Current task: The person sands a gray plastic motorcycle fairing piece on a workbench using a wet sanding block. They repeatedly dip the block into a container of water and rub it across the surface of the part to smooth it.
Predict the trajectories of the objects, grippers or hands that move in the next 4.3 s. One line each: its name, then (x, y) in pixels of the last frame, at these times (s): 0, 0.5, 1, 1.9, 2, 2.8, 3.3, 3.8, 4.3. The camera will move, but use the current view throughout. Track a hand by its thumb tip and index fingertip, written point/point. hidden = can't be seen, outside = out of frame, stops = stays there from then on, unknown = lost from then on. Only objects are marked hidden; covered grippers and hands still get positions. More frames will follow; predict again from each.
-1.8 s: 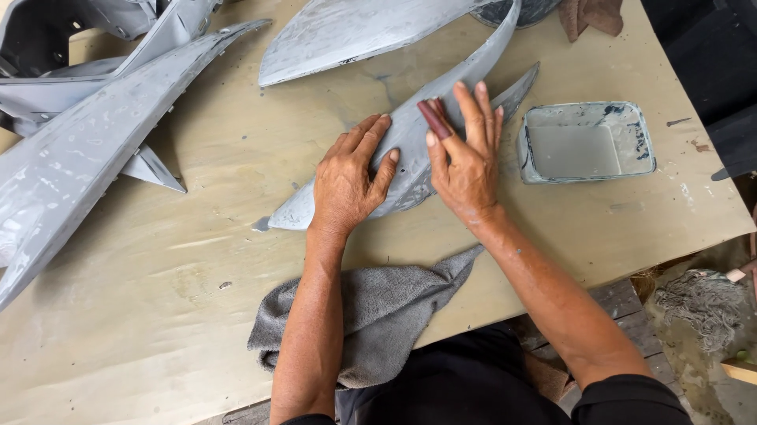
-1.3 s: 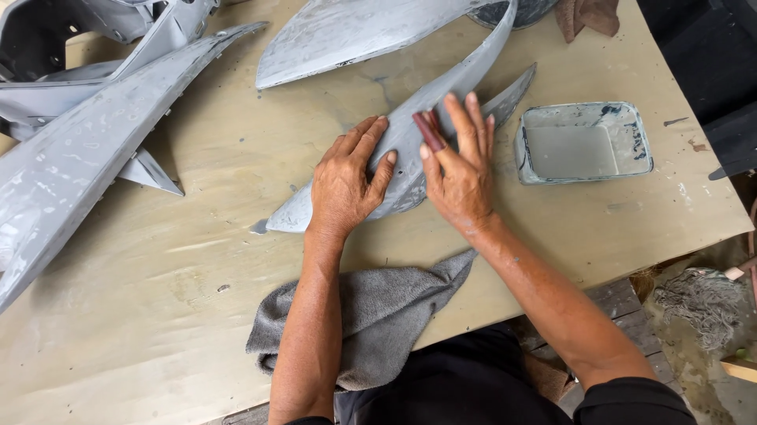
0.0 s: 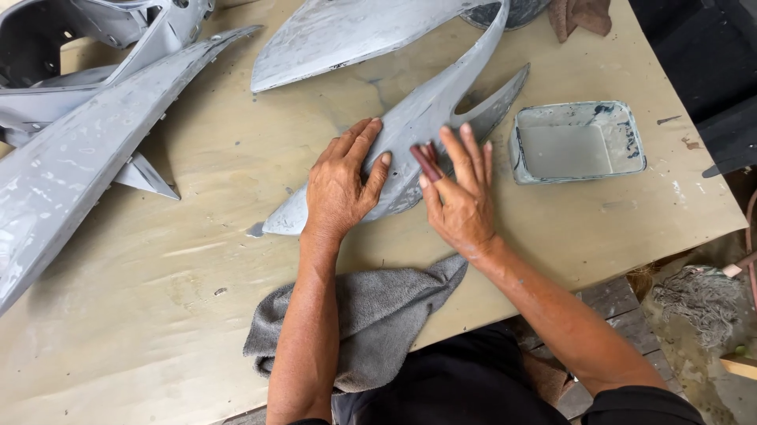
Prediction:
dark red folded sandpaper block: (426, 162) (504, 109) (583, 121) (561, 139) (561, 141) (561, 135) (564, 129) (491, 110) (408, 163)
left hand: (385, 156)/(378, 124) (385, 155)/(379, 124) (498, 174)/(511, 147) (528, 153)/(529, 151) (531, 146)/(532, 149) (526, 142)/(524, 148) (532, 139)/(542, 138) (454, 123)/(455, 101) (340, 157)/(329, 138)
right hand: (426, 175)/(419, 153) (497, 125)/(491, 112) (580, 128)/(587, 144) (573, 160)/(566, 156) (570, 156)/(567, 157) (563, 149)/(569, 154) (574, 133)/(584, 134) (497, 126)/(493, 121) (409, 176)/(400, 150)

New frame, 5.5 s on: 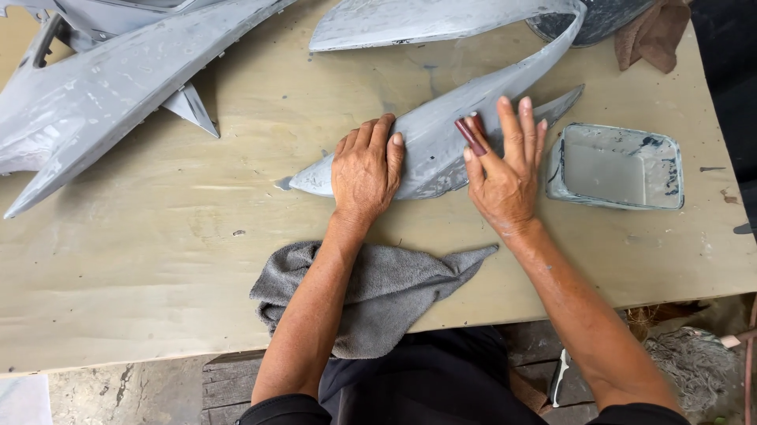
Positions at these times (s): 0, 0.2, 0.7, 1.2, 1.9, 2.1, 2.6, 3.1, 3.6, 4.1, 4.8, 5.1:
dark red folded sandpaper block: (472, 135) (438, 167) (457, 145) (459, 142) (458, 141) (431, 165) (442, 155) (452, 150) (438, 170) (438, 183) (450, 163) (460, 152)
right hand: (469, 147)/(464, 118) (439, 177)/(427, 155) (459, 153)/(450, 128) (456, 153)/(451, 125) (455, 151)/(447, 123) (431, 175)/(419, 154) (444, 162)/(433, 140) (452, 161)/(443, 136) (440, 174)/(429, 154) (442, 190)/(425, 176) (451, 170)/(438, 148) (457, 164)/(447, 140)

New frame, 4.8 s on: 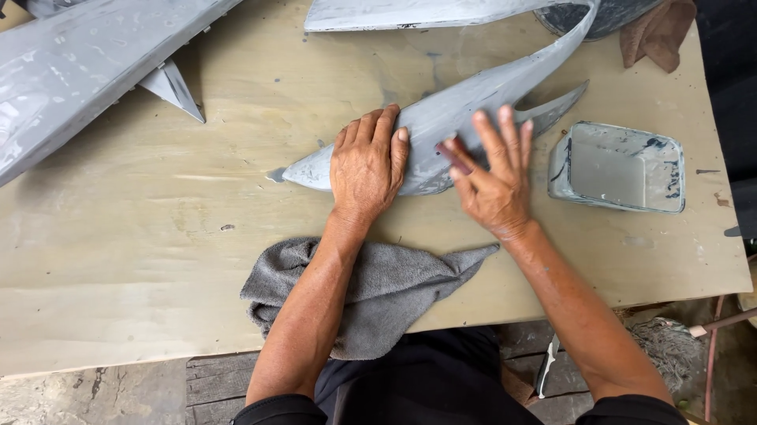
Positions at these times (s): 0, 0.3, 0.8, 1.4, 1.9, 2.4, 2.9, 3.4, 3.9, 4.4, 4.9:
dark red folded sandpaper block: (455, 156) (467, 145) (448, 153) (460, 137) (470, 122) (452, 141) (450, 159) (484, 138) (496, 123) (475, 134) (451, 148)
gray forked motorcycle fairing: (438, 132) (438, 133) (439, 132) (440, 132) (440, 131) (438, 131) (440, 130) (447, 131) (449, 124) stops
left hand: (404, 131)/(395, 107) (404, 132)/(396, 107) (404, 131)/(395, 106) (405, 131)/(396, 106) (404, 132)/(395, 107) (403, 130)/(394, 107) (404, 130)/(395, 106) (407, 131)/(398, 106) (428, 145)/(405, 101) stops
right hand: (456, 163)/(444, 139) (463, 157)/(454, 131) (450, 161)/(439, 137) (462, 144)/(453, 118) (468, 134)/(460, 106) (452, 152)/(443, 125) (450, 169)/(442, 145) (484, 149)/(479, 128) (493, 136)/(492, 117) (474, 147)/(472, 125) (450, 162)/(447, 140)

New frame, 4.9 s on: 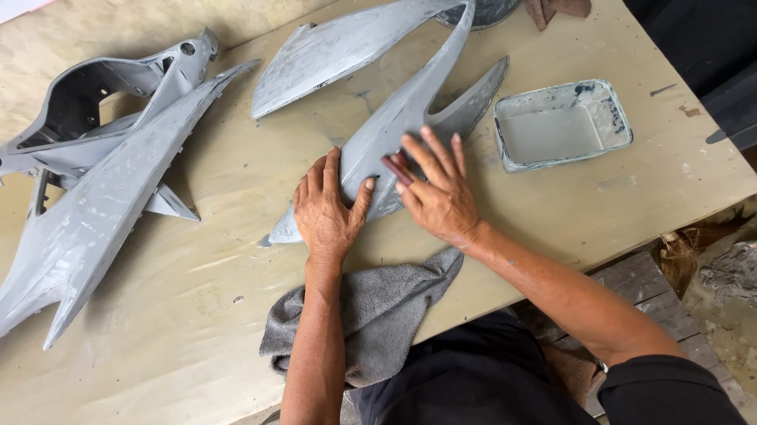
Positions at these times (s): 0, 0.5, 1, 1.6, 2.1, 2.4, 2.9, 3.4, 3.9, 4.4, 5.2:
dark red folded sandpaper block: (399, 169) (399, 165) (414, 135) (422, 122) (416, 121) (410, 132) (413, 113) (407, 123) (395, 151) stops
right hand: (402, 181)/(393, 164) (396, 181)/(395, 154) (407, 153)/(410, 132) (419, 140)/(417, 117) (415, 137)/(411, 116) (412, 144)/(406, 128) (412, 129)/(407, 105) (407, 136)/(401, 115) (397, 163)/(388, 144) (402, 164)/(392, 151) (401, 163)/(392, 152)

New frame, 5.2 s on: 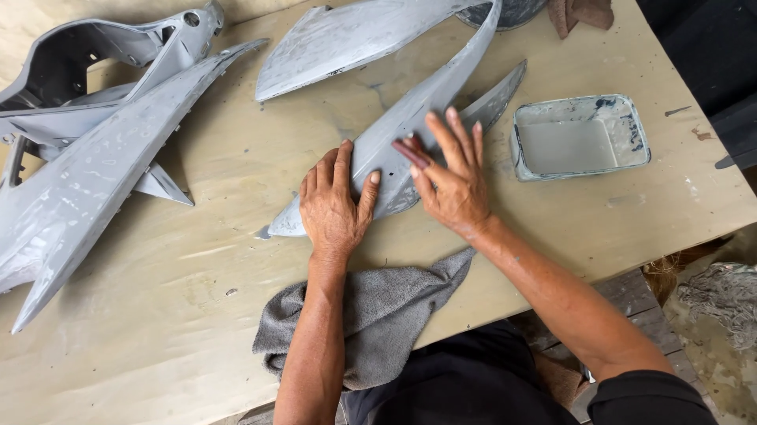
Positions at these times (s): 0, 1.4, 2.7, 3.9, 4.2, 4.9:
dark red folded sandpaper block: (412, 151) (452, 103) (432, 124) (419, 117) (428, 105) (424, 155)
right hand: (417, 162)/(408, 150) (448, 119)/(446, 99) (431, 140)/(425, 119) (422, 132)/(416, 113) (431, 120)/(430, 117) (423, 170)/(419, 149)

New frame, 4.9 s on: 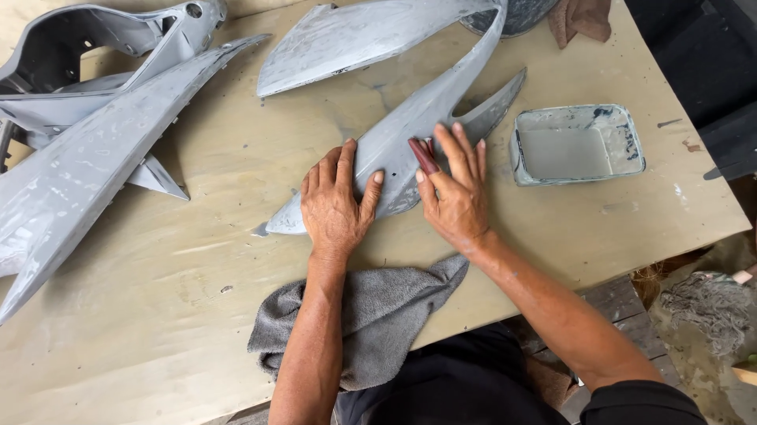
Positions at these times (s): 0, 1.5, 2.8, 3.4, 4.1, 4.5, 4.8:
dark red folded sandpaper block: (423, 156) (474, 103) (574, 146) (579, 139) (436, 163) (402, 198) (414, 180)
left hand: (381, 173)/(352, 141) (383, 176)/(354, 144) (551, 152)/(548, 154) (554, 144)/(556, 144) (377, 153)/(373, 136) (357, 170)/(340, 148) (356, 171)/(339, 149)
right hand: (422, 170)/(419, 150) (473, 119)/(468, 116) (585, 163)/(581, 161) (587, 156)/(590, 155) (439, 178)/(435, 164) (408, 203)/(391, 192) (422, 183)/(407, 172)

